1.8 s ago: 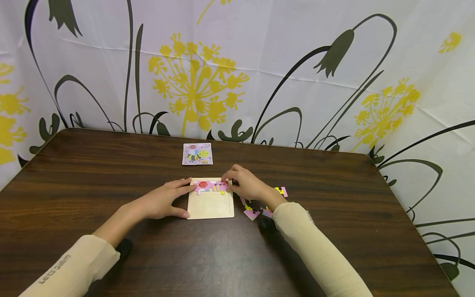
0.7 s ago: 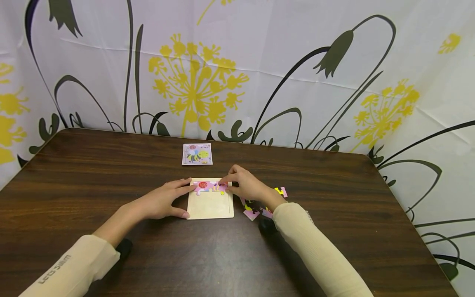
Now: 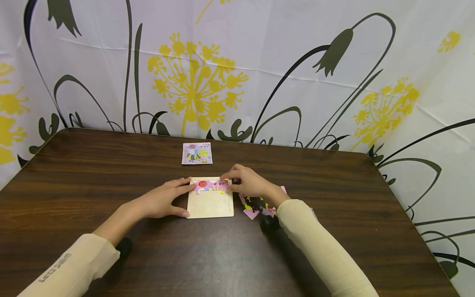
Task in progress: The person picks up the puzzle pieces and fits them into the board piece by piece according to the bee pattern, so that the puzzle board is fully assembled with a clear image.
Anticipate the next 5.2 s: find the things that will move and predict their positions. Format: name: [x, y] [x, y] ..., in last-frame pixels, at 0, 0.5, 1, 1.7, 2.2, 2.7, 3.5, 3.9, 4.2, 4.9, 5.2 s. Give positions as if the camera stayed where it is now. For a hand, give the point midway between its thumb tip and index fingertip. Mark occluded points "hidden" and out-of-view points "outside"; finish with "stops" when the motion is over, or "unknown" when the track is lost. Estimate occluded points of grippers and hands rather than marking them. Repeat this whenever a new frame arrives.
right hand: [215, 184] [219, 183] [229, 185] [238, 193] [240, 196] [239, 196] [239, 196] [239, 196] [239, 195] [239, 192] [237, 190]

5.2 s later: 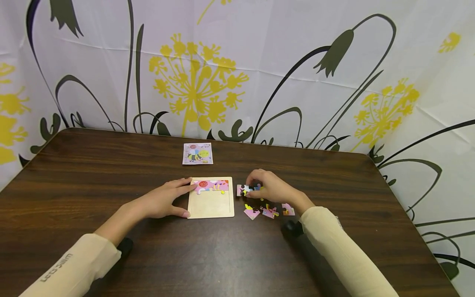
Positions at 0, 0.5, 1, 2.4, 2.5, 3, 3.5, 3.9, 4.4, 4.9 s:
pink puzzle piece with white wing and bee tail: [243, 191] [232, 189] [220, 192] [200, 196] stops
right hand: [237, 190] [228, 189] [216, 192] [196, 197] stops

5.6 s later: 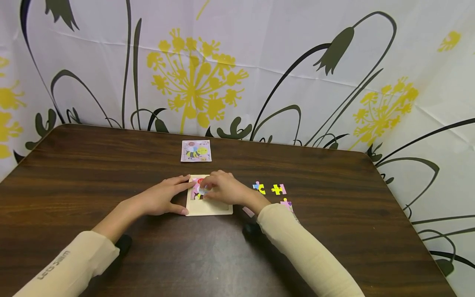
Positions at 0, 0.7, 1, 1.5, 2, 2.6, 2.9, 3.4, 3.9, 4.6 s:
puzzle piece with blue wing and bee stripes: [259, 188] [259, 188] [259, 188] [259, 188] [259, 190] [260, 190] [260, 190] [260, 189] [261, 187] [249, 181]
right hand: [194, 193] [214, 189] [231, 186] [253, 187] [252, 189] [252, 189] [252, 190] [253, 189] [254, 187] [243, 182]

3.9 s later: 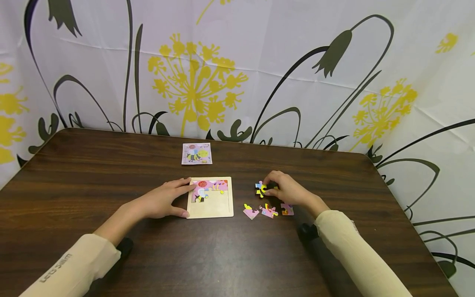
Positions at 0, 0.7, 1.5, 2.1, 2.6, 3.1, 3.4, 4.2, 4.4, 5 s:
puzzle piece with blue wing and bee stripes: [261, 189] [249, 183] [220, 191] [211, 196] stops
right hand: [254, 189] [243, 184] [215, 192] [206, 195] stops

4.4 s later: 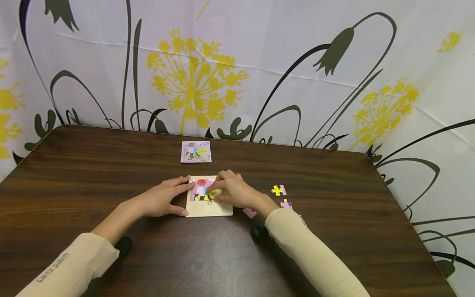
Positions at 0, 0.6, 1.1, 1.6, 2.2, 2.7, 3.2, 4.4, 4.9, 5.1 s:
right hand: [202, 197] [202, 195] [202, 195] [203, 195] [216, 185] [244, 182] [268, 184] [272, 189] stops

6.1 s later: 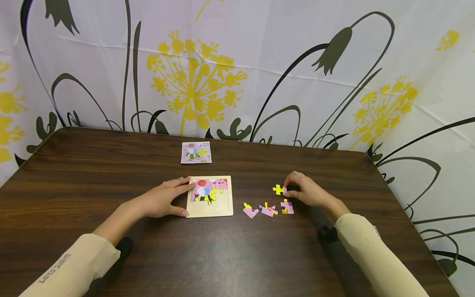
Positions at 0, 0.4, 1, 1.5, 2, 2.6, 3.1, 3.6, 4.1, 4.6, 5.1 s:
yellow and pink bee face puzzle piece: [280, 190] [281, 189] [276, 182] [259, 180] [237, 186] [221, 194] stops
right hand: [274, 191] [275, 190] [271, 184] [255, 182] [232, 187] [218, 193] [216, 195] stops

